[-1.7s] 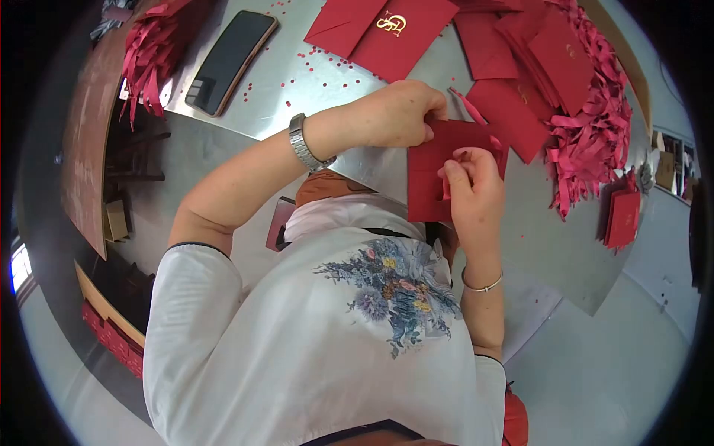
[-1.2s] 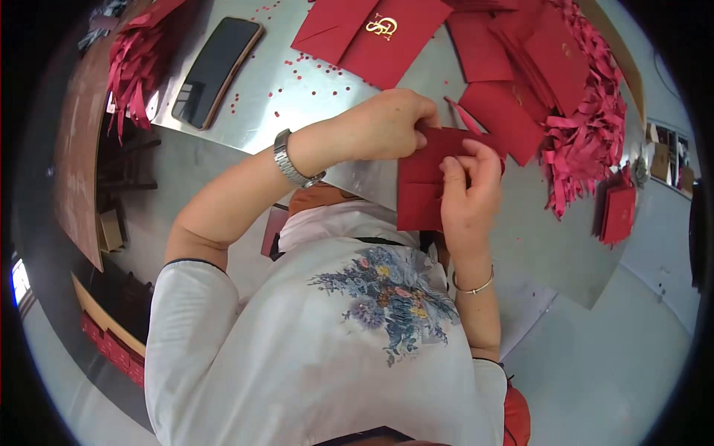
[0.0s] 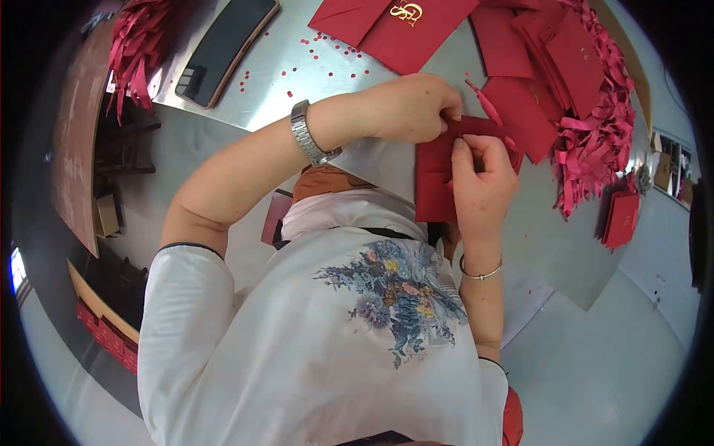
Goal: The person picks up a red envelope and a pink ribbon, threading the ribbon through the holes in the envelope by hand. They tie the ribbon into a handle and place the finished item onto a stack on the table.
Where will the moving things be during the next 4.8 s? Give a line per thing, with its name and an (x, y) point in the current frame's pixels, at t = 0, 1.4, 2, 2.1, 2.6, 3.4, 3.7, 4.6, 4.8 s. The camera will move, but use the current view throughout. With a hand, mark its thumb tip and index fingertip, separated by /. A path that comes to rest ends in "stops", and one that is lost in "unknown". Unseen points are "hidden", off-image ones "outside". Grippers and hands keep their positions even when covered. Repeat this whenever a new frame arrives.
red paper gift bag with gold logo: (462, 169) (475, 178) (530, 231) (531, 234) (524, 229) (522, 226) (522, 228) (527, 224) (534, 231)
pink satin ribbon: (508, 140) (528, 153) (567, 230) (566, 230) (556, 221) (555, 214) stops
left hand: (440, 126)/(447, 118) (448, 141)/(454, 121) (531, 201)/(535, 192) (532, 207)/(535, 197) (523, 201)/(527, 194) (519, 192)/(526, 184) (520, 192)/(523, 186) (521, 191)/(526, 186) (523, 195)/(528, 191)
right hand: (457, 143)/(463, 143) (482, 171)/(488, 169) (533, 210)/(538, 210) (534, 212)/(540, 212) (526, 208)/(531, 208) (525, 203)/(526, 203) (531, 209)/(534, 209) (529, 199)/(531, 202) (530, 203)/(533, 207)

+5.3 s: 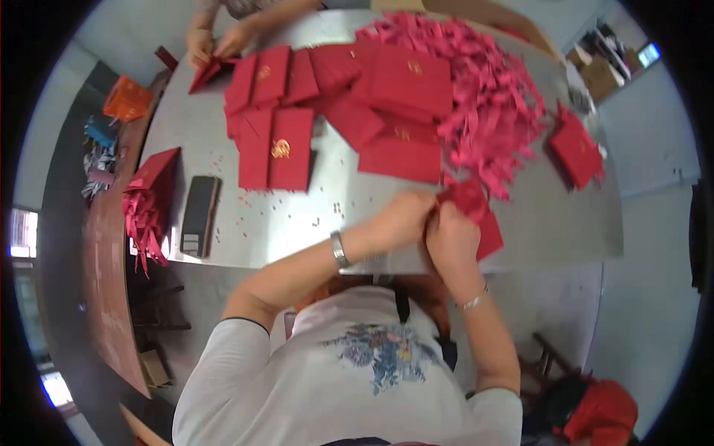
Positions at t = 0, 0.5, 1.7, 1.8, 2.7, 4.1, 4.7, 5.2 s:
red paper gift bag with gold logo: (465, 226) (458, 226) (453, 222) (453, 222) (428, 241) (426, 238) stops
pink satin ribbon: (473, 198) (479, 192) (474, 194) (474, 194) (461, 217) (457, 212) (454, 211) (459, 207)
left hand: (428, 220)/(432, 212) (425, 210)/(428, 204) (423, 213)/(429, 205) (423, 214)/(428, 205) (413, 220)/(419, 208) (414, 213)/(418, 206) (407, 213)/(417, 206) (406, 211)/(417, 208)
right hand: (435, 214)/(441, 217) (447, 214)/(451, 211) (444, 215)/(448, 212) (447, 216)/(452, 213) (428, 230)/(432, 227) (426, 221)/(429, 217) (423, 222)/(426, 218) (423, 215)/(425, 213)

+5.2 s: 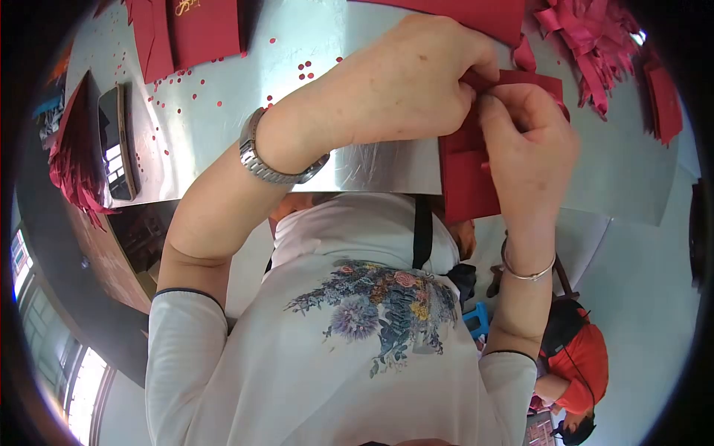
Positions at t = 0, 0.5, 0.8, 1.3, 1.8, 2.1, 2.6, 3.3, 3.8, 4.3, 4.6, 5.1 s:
red paper gift bag with gold logo: (500, 145) (510, 149) (506, 150) (503, 150) (507, 147) (503, 146) (521, 150) (528, 108) (529, 110) (528, 107) (530, 110) (544, 67)
pink satin ribbon: (562, 111) (575, 117) (573, 120) (571, 120) (531, 57) (500, 148) (581, 122) (517, 151) (499, 86) (430, 61) outside hidden
left hand: (459, 87)/(480, 83) (471, 83)/(474, 74) (478, 90)/(487, 82) (477, 89)/(487, 78) (475, 87)/(488, 75) (477, 83)/(498, 74) (481, 105)/(482, 113) (446, 59)/(455, 61) outside outside (511, 48)/(487, 36) (512, 0)/outside
right hand: (489, 99)/(490, 96) (518, 117)/(525, 113) (513, 117)/(521, 107) (499, 111)/(509, 104) (501, 90)/(503, 88) (496, 89)/(500, 83) (475, 128)/(500, 107) (482, 165)/(600, 142) (479, 164)/(577, 126) (482, 163)/(564, 121) (481, 165)/(556, 123) (582, 34)/(588, 22)

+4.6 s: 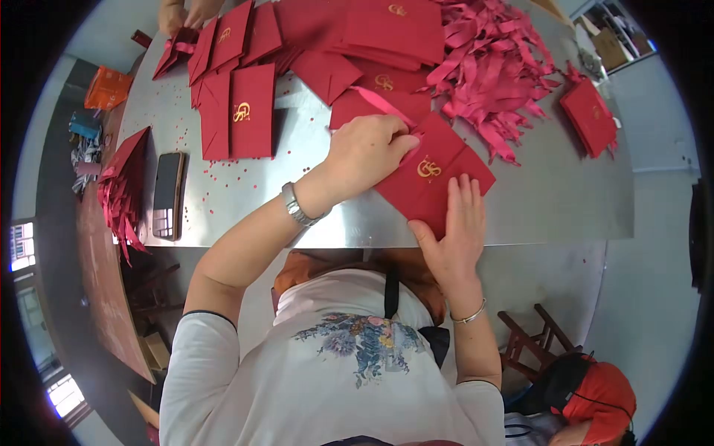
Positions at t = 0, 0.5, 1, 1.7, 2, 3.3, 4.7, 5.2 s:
red paper gift bag with gold logo: (434, 176) (406, 147) (370, 197) (372, 200) (367, 195) (376, 198) stops
pink satin ribbon: (382, 105) (359, 70) (377, 118) (369, 127) (365, 121) (392, 124) stops
pink satin ribbon: hidden (464, 96) (468, 167) (467, 140) (439, 147) (443, 157) (442, 151) (437, 152)
left hand: (412, 143)/(402, 140) (383, 122)/(375, 107) (329, 172)/(334, 161) (364, 167)/(360, 145) (363, 160)/(354, 139) (376, 162)/(386, 150) stops
right hand: (413, 222)/(454, 178) (466, 110)/(470, 98) (502, 178)/(507, 172) (468, 154)/(470, 149) (434, 145)/(430, 143) (397, 169)/(401, 172) (401, 167)/(407, 166) (394, 161)/(399, 165)

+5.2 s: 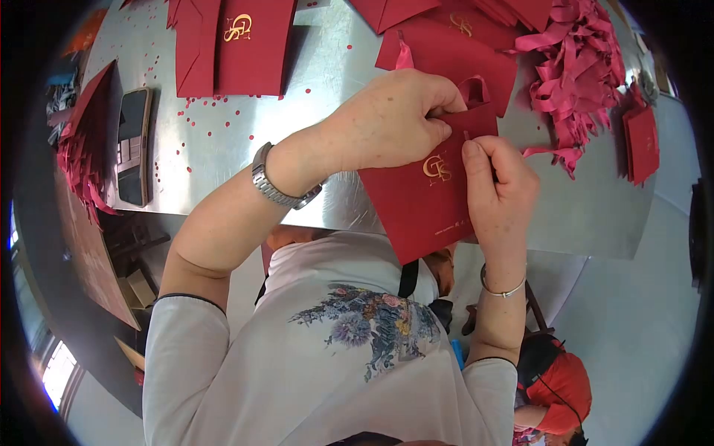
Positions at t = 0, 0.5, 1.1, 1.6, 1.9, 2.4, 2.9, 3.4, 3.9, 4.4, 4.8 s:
red paper gift bag with gold logo: (431, 182) (432, 187) (433, 196) (433, 206) (433, 204) (436, 207) (439, 219) (441, 224) (445, 167) (442, 160) (440, 162)
pink satin ribbon: (471, 86) (476, 92) (478, 105) (467, 105) (470, 109) (388, 123) (382, 113) (397, 127) (422, 58) (399, 52) (396, 47)
pink satin ribbon: (529, 153) (543, 158) (546, 163) (532, 166) (519, 169) (494, 162) (486, 164) (505, 172) (528, 187) (544, 190) (535, 158)
left hand: (442, 125)/(451, 111) (439, 136)/(456, 116) (445, 146)/(464, 135) (443, 145)/(459, 142) (437, 125)/(446, 121) (310, 87)/(331, 39) (391, 205)/(380, 175) (411, 216)/(399, 196) (430, 101)/(418, 89) (418, 99)/(410, 87) (418, 100)/(409, 86)
right hand: (469, 142)/(472, 147) (471, 136)/(476, 149) (467, 142)/(477, 152) (453, 166)/(472, 164) (455, 176)/(473, 162) (463, 173)/(472, 164) (462, 180)/(473, 168) (479, 181)/(488, 171) (538, 286)/(553, 274) (539, 333)/(576, 278) (499, 214)/(512, 204)

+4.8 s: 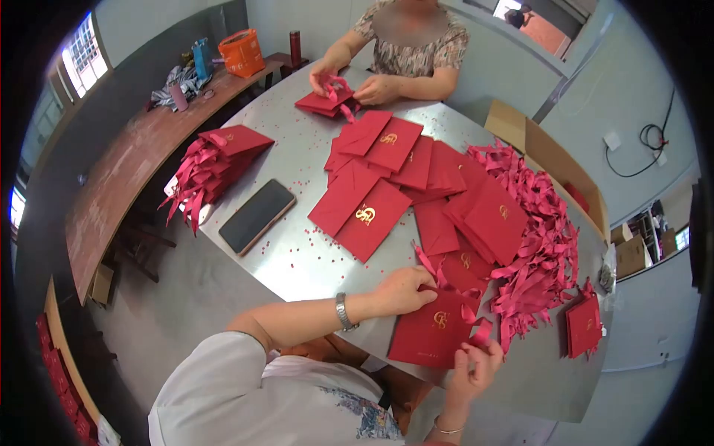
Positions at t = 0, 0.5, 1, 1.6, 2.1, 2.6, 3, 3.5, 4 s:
red paper gift bag with gold logo: (433, 327) (432, 325) (432, 326) (432, 327) (434, 328) (435, 328) (438, 333) (442, 342) (436, 333)
pink satin ribbon: (433, 268) (432, 267) (431, 267) (430, 266) (430, 267) (431, 268) (439, 272) (450, 295) (434, 273)
pink satin ribbon: (482, 331) (458, 317) (455, 315) (455, 315) (455, 315) (481, 325) (494, 298) (489, 333) (489, 333)
right hand: (457, 353)/(464, 347) (425, 346)/(432, 342) (429, 343)/(435, 340) (430, 343)/(436, 338) (430, 342)/(436, 337) (503, 326)/(500, 327) (526, 309)/(521, 305) (612, 314)/(614, 309) (654, 315)/(653, 300)

